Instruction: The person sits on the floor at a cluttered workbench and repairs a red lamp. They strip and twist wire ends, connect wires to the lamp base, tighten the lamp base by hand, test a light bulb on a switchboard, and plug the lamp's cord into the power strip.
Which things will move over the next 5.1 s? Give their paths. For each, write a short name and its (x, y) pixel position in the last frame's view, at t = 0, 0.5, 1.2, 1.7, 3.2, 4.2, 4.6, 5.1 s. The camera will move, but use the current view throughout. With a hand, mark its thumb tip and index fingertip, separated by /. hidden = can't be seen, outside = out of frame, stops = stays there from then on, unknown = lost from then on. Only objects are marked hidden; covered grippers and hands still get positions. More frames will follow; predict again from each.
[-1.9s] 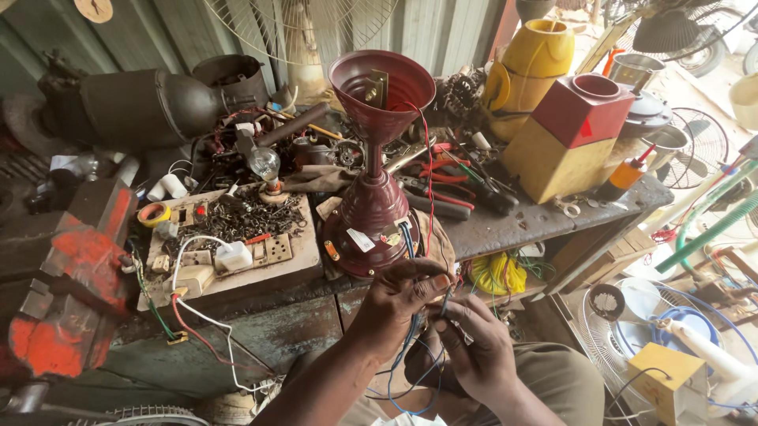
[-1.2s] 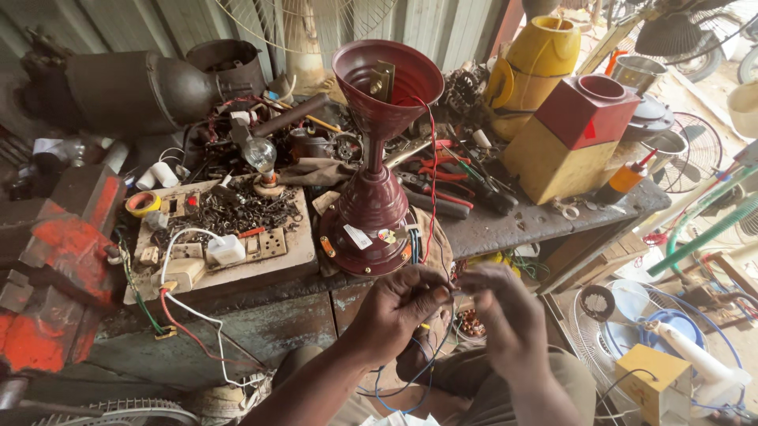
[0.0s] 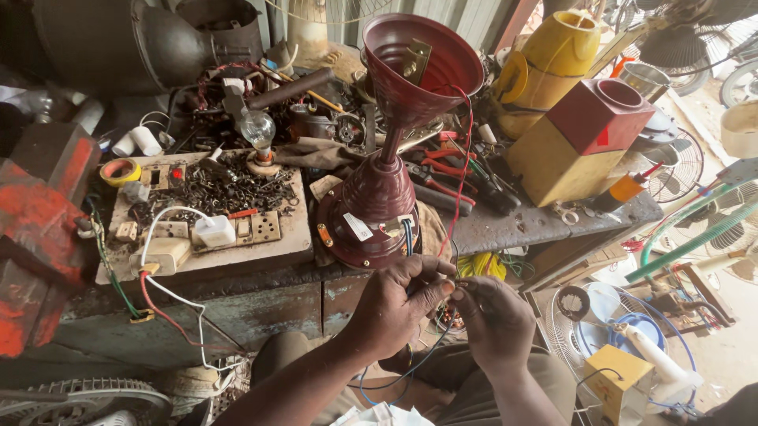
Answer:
blue cord with white plug: (400, 381) (406, 382) (420, 387) (422, 384) (405, 281) (404, 275) (392, 415) (400, 417)
left hand: (449, 289)/(451, 276) (457, 292)/(460, 278) (469, 293)/(474, 285) (471, 298)/(477, 298) (439, 305)/(445, 296) (431, 312)/(433, 300) (452, 315)/(451, 308) (450, 315)/(453, 308)
right hand: (456, 294)/(463, 284) (463, 292)/(471, 284) (474, 301)/(479, 290) (493, 302)/(494, 288) (459, 336)/(456, 337) (470, 333)/(465, 323) (507, 328)/(519, 316) (476, 346)/(470, 322)

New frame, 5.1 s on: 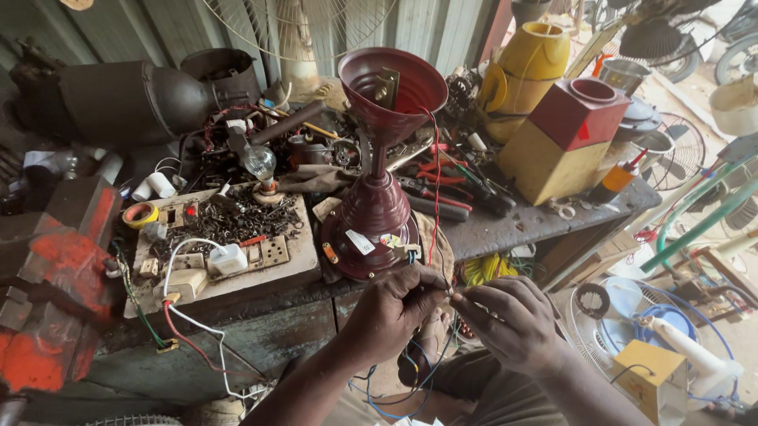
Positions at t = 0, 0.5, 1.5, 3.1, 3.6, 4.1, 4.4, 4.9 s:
maroon lamp-shaped fan motor with red lead: (378, 169) (378, 169) (378, 169) (378, 169) (350, 153) (417, 155) (516, 203) (555, 287)
blue cord with white plug: (403, 391) (396, 387) (368, 382) hidden hidden (334, 320) (319, 321) (342, 315)
left hand: (439, 295)/(442, 289) (428, 297)/(432, 294) (416, 279)/(417, 271) (297, 259)/(301, 248) unknown
right hand: (467, 321)/(455, 297) (442, 301)/(443, 285) (451, 298)/(430, 269) (451, 234)/(456, 202) (333, 168)/(327, 148) (395, 142)/(391, 140) (499, 180)/(495, 177) (543, 282)/(547, 275)

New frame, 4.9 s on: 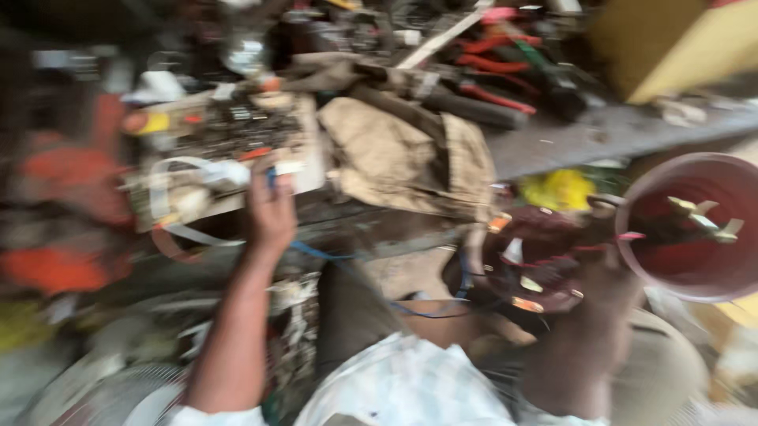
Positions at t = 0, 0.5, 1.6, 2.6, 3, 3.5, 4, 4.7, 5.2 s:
maroon lamp-shaped fan motor with red lead: (610, 243) (593, 229) (608, 239) (596, 229) stops
blue cord with white plug: (326, 256) (324, 275) (336, 266) (337, 258) stops
left hand: (285, 176)/(276, 155) (270, 160)/(265, 144) (278, 188)/(230, 165) (272, 187)/(249, 169) (275, 186)/(250, 166) (272, 190)/(249, 170) (270, 191)/(247, 171) (275, 186)/(246, 167) (275, 185)/(248, 167)
right hand: (595, 233)/(603, 224) (606, 217)/(598, 211) (584, 208)/(598, 192) (566, 197)/(560, 192) (563, 198)/(560, 192) (566, 197)/(566, 192) (566, 199)/(570, 191) stops

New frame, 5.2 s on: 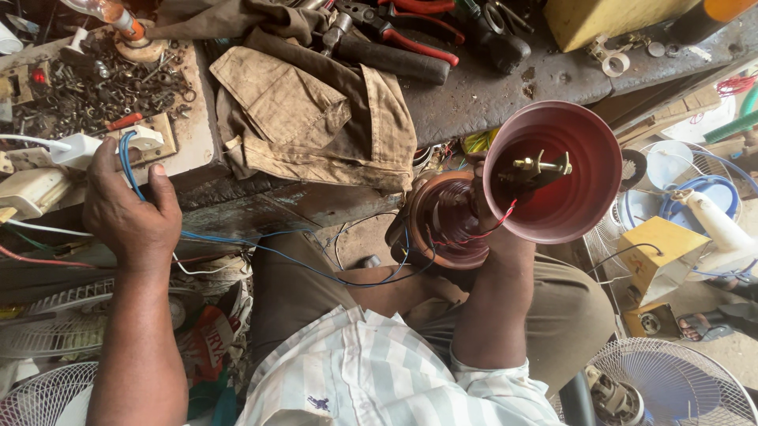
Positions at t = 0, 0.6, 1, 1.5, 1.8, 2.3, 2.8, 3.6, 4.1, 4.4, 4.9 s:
maroon lamp-shaped fan motor with red lead: (503, 198) (501, 199) (496, 197) (490, 197) (492, 196) (485, 200) (482, 198) (484, 218) (502, 289) (428, 333) (364, 171)
blue cord with white plug: (249, 244) (247, 243) (247, 243) (257, 244) (255, 242) (250, 245) (251, 241) (249, 242) (233, 249) stops
left hand: (154, 168)/(111, 148) (154, 168)/(113, 146) (153, 168)/(113, 146) (158, 160)/(104, 129) (157, 164)/(108, 135) (159, 171)/(115, 148) (150, 161)/(93, 125) (151, 168)/(76, 115) (299, 246)/(327, 214) (304, 217)/(402, 236) (221, 144)/(299, 143)
right hand: (484, 169)/(486, 166) (481, 169)/(483, 169) (480, 168)/(481, 171) (472, 166)/(474, 163) (471, 169)/(476, 164) (469, 174)/(474, 169) (474, 169)/(476, 164) (472, 185)/(473, 178) (466, 259)/(466, 247) (391, 307)/(383, 275) (271, 143)/(273, 132)

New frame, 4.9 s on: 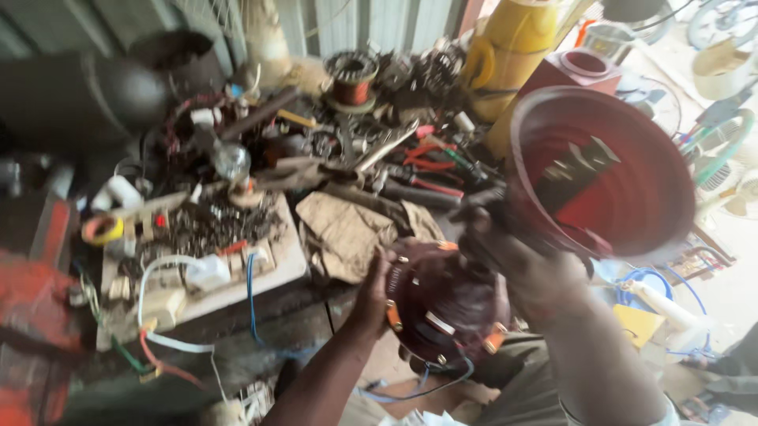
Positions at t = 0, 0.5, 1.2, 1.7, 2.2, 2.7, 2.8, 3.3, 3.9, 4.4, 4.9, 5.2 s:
maroon lamp-shaped fan motor with red lead: (503, 243) (400, 177) (401, 177) (404, 172) (401, 179) (403, 178) (405, 174) (375, 180) (411, 179) stops
left hand: (375, 244)/(419, 242) (346, 198)/(354, 193) (359, 197)/(376, 195) (382, 246)/(361, 227) (413, 295)/(384, 278) (434, 291)/(409, 287) (433, 292)/(409, 286) (411, 289)/(393, 282) (408, 297)/(400, 280) (286, 284)/(231, 258) (397, 343)/(384, 312) (450, 325)/(439, 293)
right hand: (481, 223)/(467, 221) (378, 160)/(375, 147) (429, 351)/(429, 319) (434, 345)/(434, 314) (429, 348)/(428, 321) (439, 347)/(439, 317) (445, 340)/(450, 309) outside (553, 318)/(550, 310) (483, 319)/(479, 310) (521, 332)/(515, 327) (704, 377)/(629, 331)

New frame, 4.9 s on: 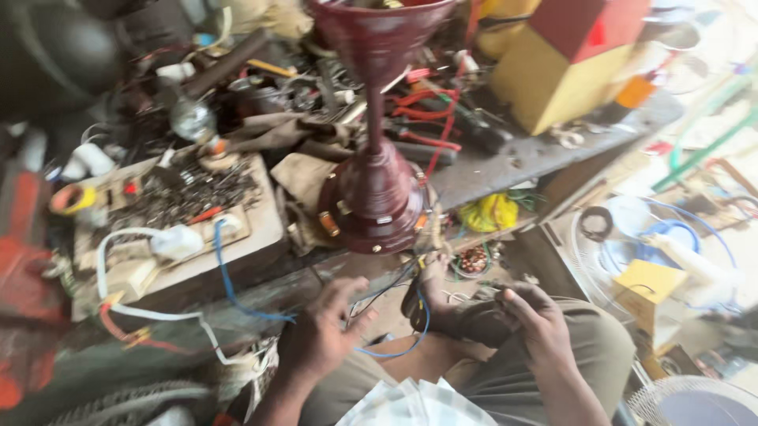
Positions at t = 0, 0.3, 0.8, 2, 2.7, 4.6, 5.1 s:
left hand: (372, 310)/(358, 278) (424, 293)/(413, 259) (444, 260)/(432, 234) (418, 212)/(406, 212) (415, 220)/(419, 218) unknown
right hand: (514, 294)/(508, 289) (707, 352)/(625, 299) (478, 253)/(487, 226) (462, 188)/(461, 175) (482, 187)/(472, 179) (632, 339)/(630, 303) unknown

